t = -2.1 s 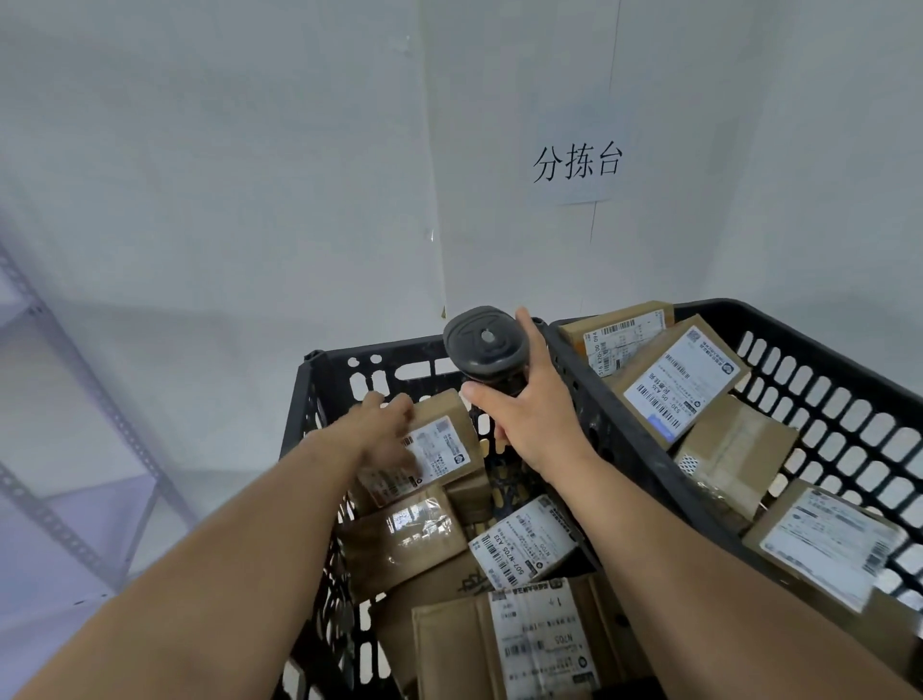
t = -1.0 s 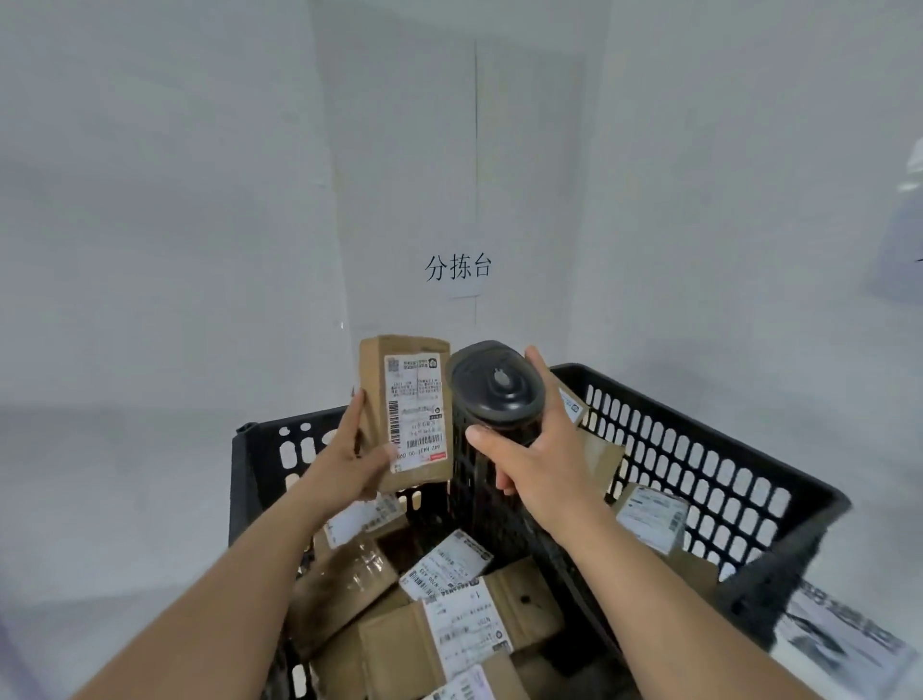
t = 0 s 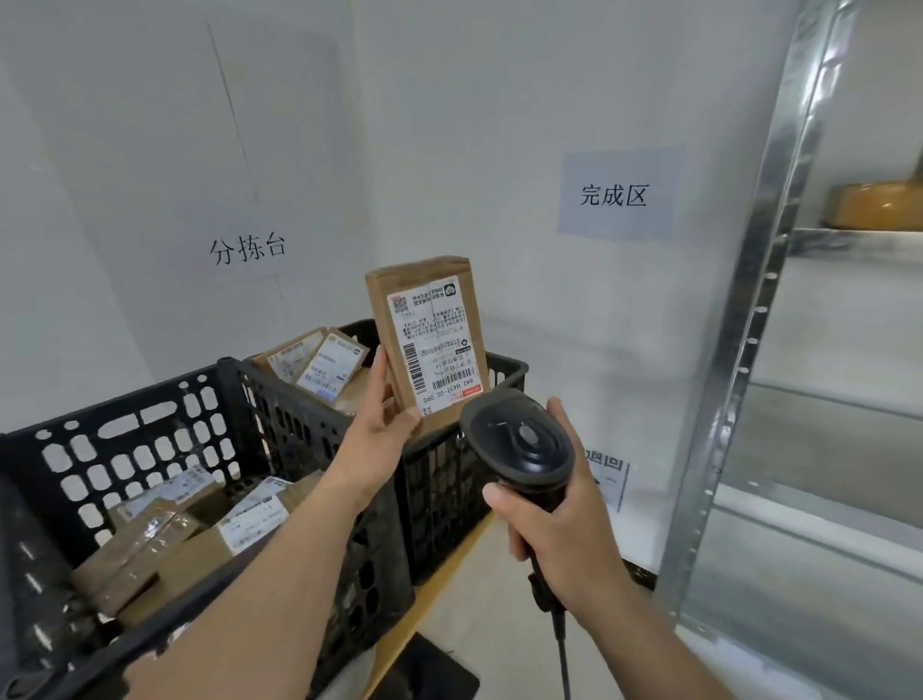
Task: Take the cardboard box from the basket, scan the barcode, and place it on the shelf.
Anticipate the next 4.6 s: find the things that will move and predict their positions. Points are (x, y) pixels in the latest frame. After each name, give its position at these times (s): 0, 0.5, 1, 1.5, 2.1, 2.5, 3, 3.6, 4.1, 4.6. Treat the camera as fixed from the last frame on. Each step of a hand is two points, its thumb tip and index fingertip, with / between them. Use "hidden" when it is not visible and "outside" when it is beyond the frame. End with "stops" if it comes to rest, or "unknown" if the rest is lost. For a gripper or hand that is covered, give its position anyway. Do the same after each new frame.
black handheld barcode scanner: (521, 449) (576, 434) (576, 423) (546, 429) (545, 440) (552, 444) (617, 414) outside hidden hidden
cardboard box with 19 sticker: (430, 346) (505, 326) (506, 317) (506, 370) (499, 374) (500, 373) (540, 372) (874, 435) hidden hidden
left hand: (419, 407)/(390, 337) (490, 384)/(470, 313) (491, 376)/(471, 308) (473, 366)/(489, 338) (464, 365)/(478, 339) (462, 364)/(480, 338) (498, 379)/(506, 346) (829, 516)/(826, 392) outside unknown
right hand: (486, 494)/(548, 397) (541, 475)/(607, 383) (539, 463)/(604, 374) (513, 475)/(579, 370) (513, 485)/(579, 383) (524, 488)/(584, 389) (568, 452)/(666, 372) (891, 537)/outside unknown

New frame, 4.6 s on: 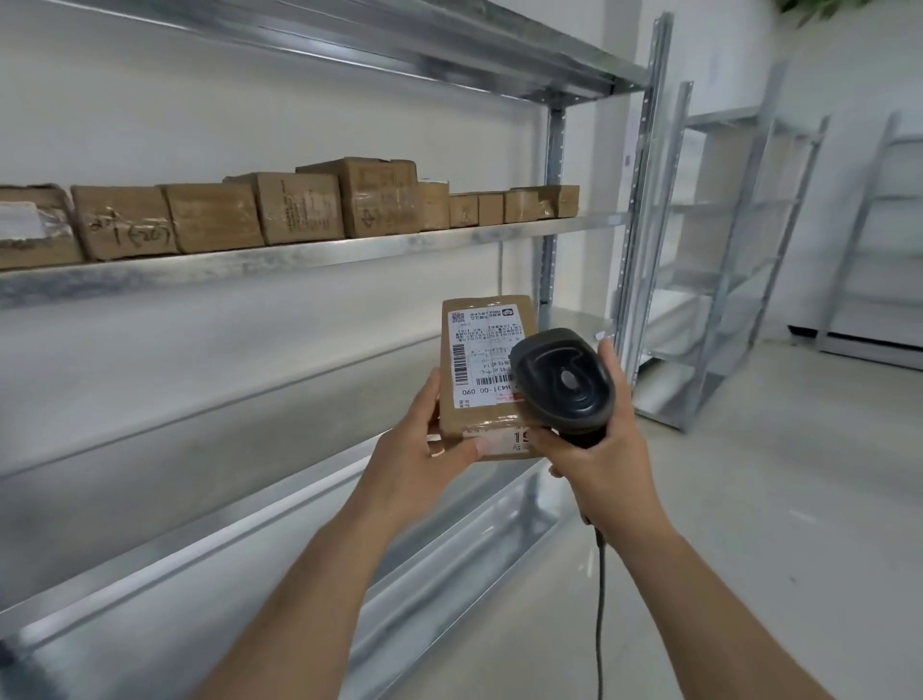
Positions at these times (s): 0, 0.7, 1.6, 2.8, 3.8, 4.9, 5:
black handheld barcode scanner: (564, 387) (625, 277) (686, 225) (605, 185) (617, 228) (564, 365) (547, 394)
cardboard box with 19 sticker: (487, 375) (577, 271) (652, 225) (598, 197) (623, 196) hidden hidden
left hand: (486, 437)/(463, 356) (575, 309)/(563, 259) (650, 245)/(635, 220) (591, 199)/(584, 200) (592, 250)/(579, 245) (552, 469)/(535, 488) (540, 503)/(520, 529)
right hand: (521, 431)/(605, 337) (599, 306)/(651, 248) (670, 246)/(704, 203) (601, 198)/(601, 181) (613, 243)/(621, 211) (589, 404)/(540, 328) (575, 431)/(516, 352)

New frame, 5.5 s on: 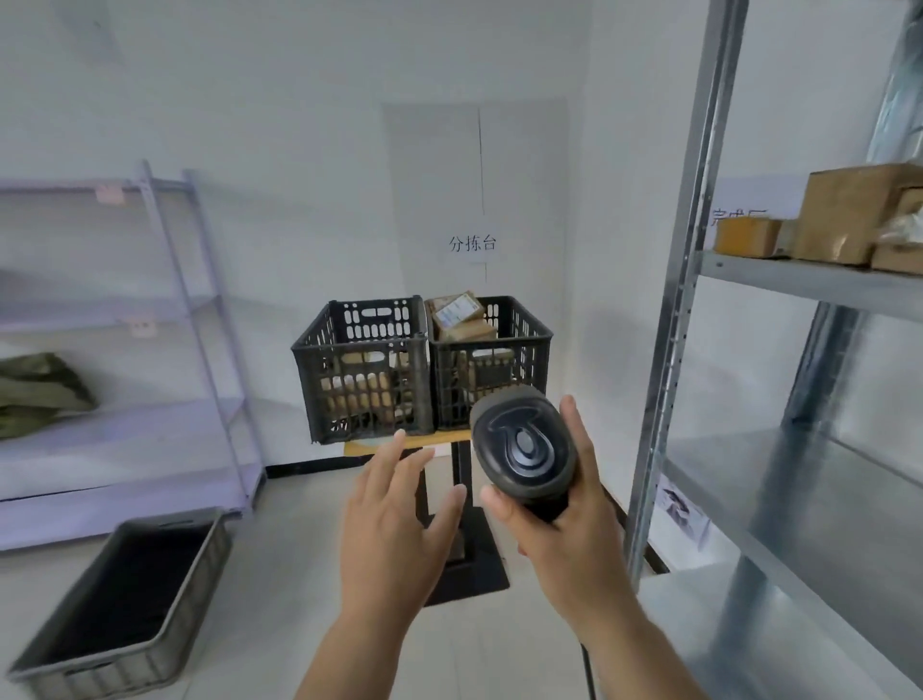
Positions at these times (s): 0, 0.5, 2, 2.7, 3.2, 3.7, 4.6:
black handheld barcode scanner: (524, 450) (436, 355) (486, 267) (484, 286) (488, 284) (489, 285) (484, 267)
cardboard box with blue-marked label: (457, 310) (457, 310) (457, 310) (460, 309) (468, 332) (472, 332) (453, 277)
left hand: (459, 489)/(432, 464) (389, 401)/(373, 378) (457, 284)/(451, 272) (455, 310)/(449, 309) (464, 339)/(460, 332) (469, 337)/(462, 332) (454, 302)/(434, 273)
right hand: (485, 498)/(567, 402) (409, 379)/(457, 322) (474, 276)/(498, 253) (476, 291)/(497, 275) (479, 291)/(500, 274) (479, 291)/(500, 274) (472, 279)/(488, 252)

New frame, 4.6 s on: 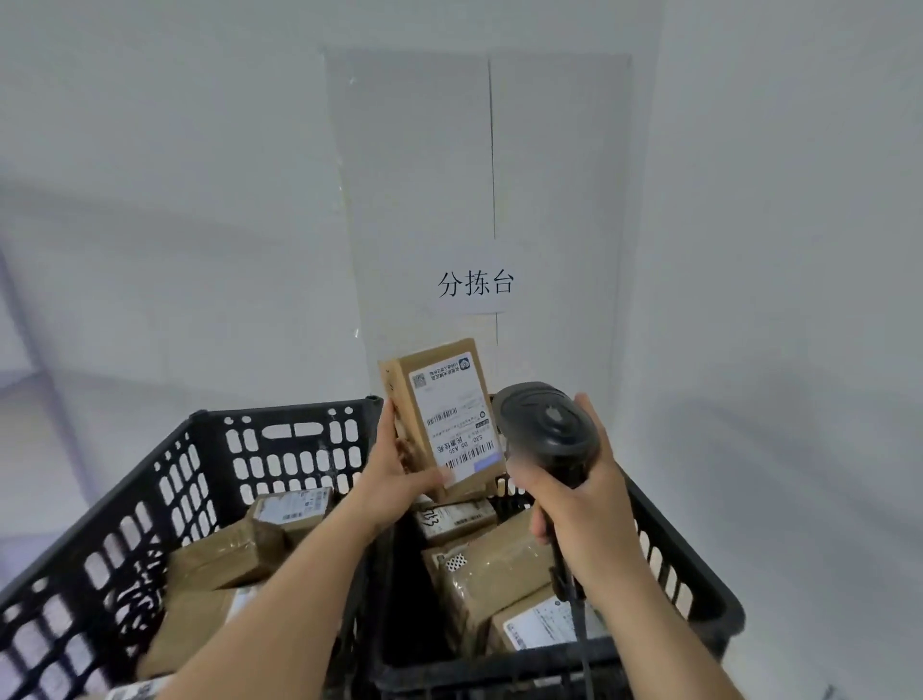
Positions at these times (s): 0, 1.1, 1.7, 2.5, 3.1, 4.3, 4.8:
black handheld barcode scanner: (548, 432) outside outside hidden hidden hidden hidden
cardboard box with blue-marked label: (446, 419) (359, 489) (342, 513) outside hidden hidden hidden
left hand: (447, 482)/(397, 392) (344, 583)/(306, 432) (323, 619)/(289, 446) outside/(508, 697) unknown
right hand: (508, 465)/(564, 383) outside/(450, 631) outside/(425, 688) unknown

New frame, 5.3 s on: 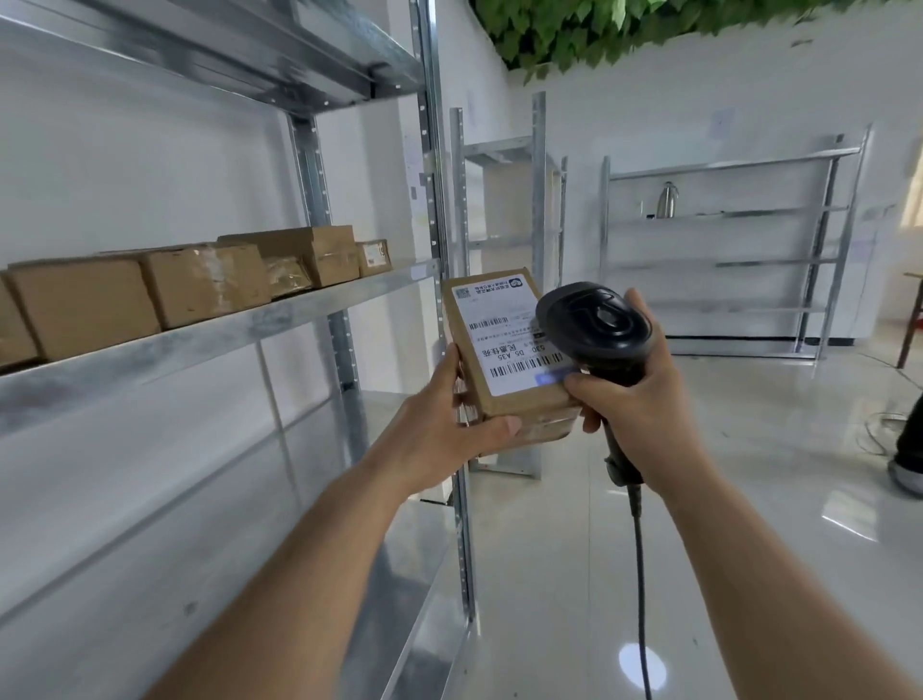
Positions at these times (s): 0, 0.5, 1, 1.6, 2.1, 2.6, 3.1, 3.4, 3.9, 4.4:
black handheld barcode scanner: (596, 333) (521, 269) (490, 218) (426, 200) (408, 216) (414, 212) (443, 233) (422, 282) (308, 383) hidden
cardboard box with blue-marked label: (512, 355) (466, 290) (455, 241) (421, 224) (416, 236) (417, 236) (455, 233) (455, 233) hidden hidden
left hand: (527, 423)/(493, 335) (474, 319)/(459, 285) (461, 251)/(438, 233) (411, 218)/(383, 223) (395, 238)/(372, 228) (392, 239)/(369, 219) (399, 254)/(380, 236) (377, 312)/(347, 305) (238, 508)/(151, 562) unknown
right hand: (571, 381)/(629, 289) (505, 297)/(539, 243) (480, 238)/(485, 217) (420, 215)/(416, 199) (404, 226)/(399, 214) (412, 225)/(411, 198) (439, 254)/(444, 210) (423, 306)/(414, 254) (325, 436)/(290, 334) unknown

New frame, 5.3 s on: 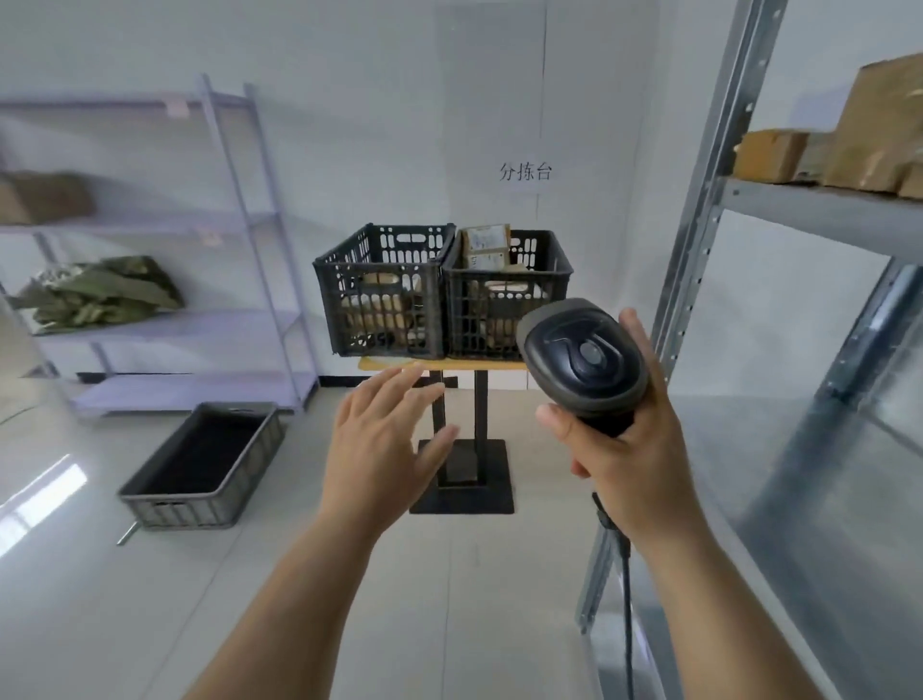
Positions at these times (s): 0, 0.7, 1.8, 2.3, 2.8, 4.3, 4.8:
black handheld barcode scanner: (584, 364) (468, 256) (514, 175) (507, 186) (511, 207) (513, 196) (492, 223)
slim cardboard box with orange tape: (486, 238) (486, 238) (486, 238) (486, 238) (487, 235) (485, 214) (484, 223)
left hand: (452, 426)/(435, 394) (397, 304)/(393, 291) (483, 207)/(481, 195) (480, 210)/(481, 198) (480, 230)/(480, 224) (477, 227)/(473, 201) (467, 233)/(479, 212)
right hand: (538, 411)/(623, 303) (447, 284)/(482, 228) (499, 190)/(529, 157) (495, 198)/(518, 171) (499, 216)/(523, 193) (501, 210)/(525, 180) (478, 238)/(504, 203)

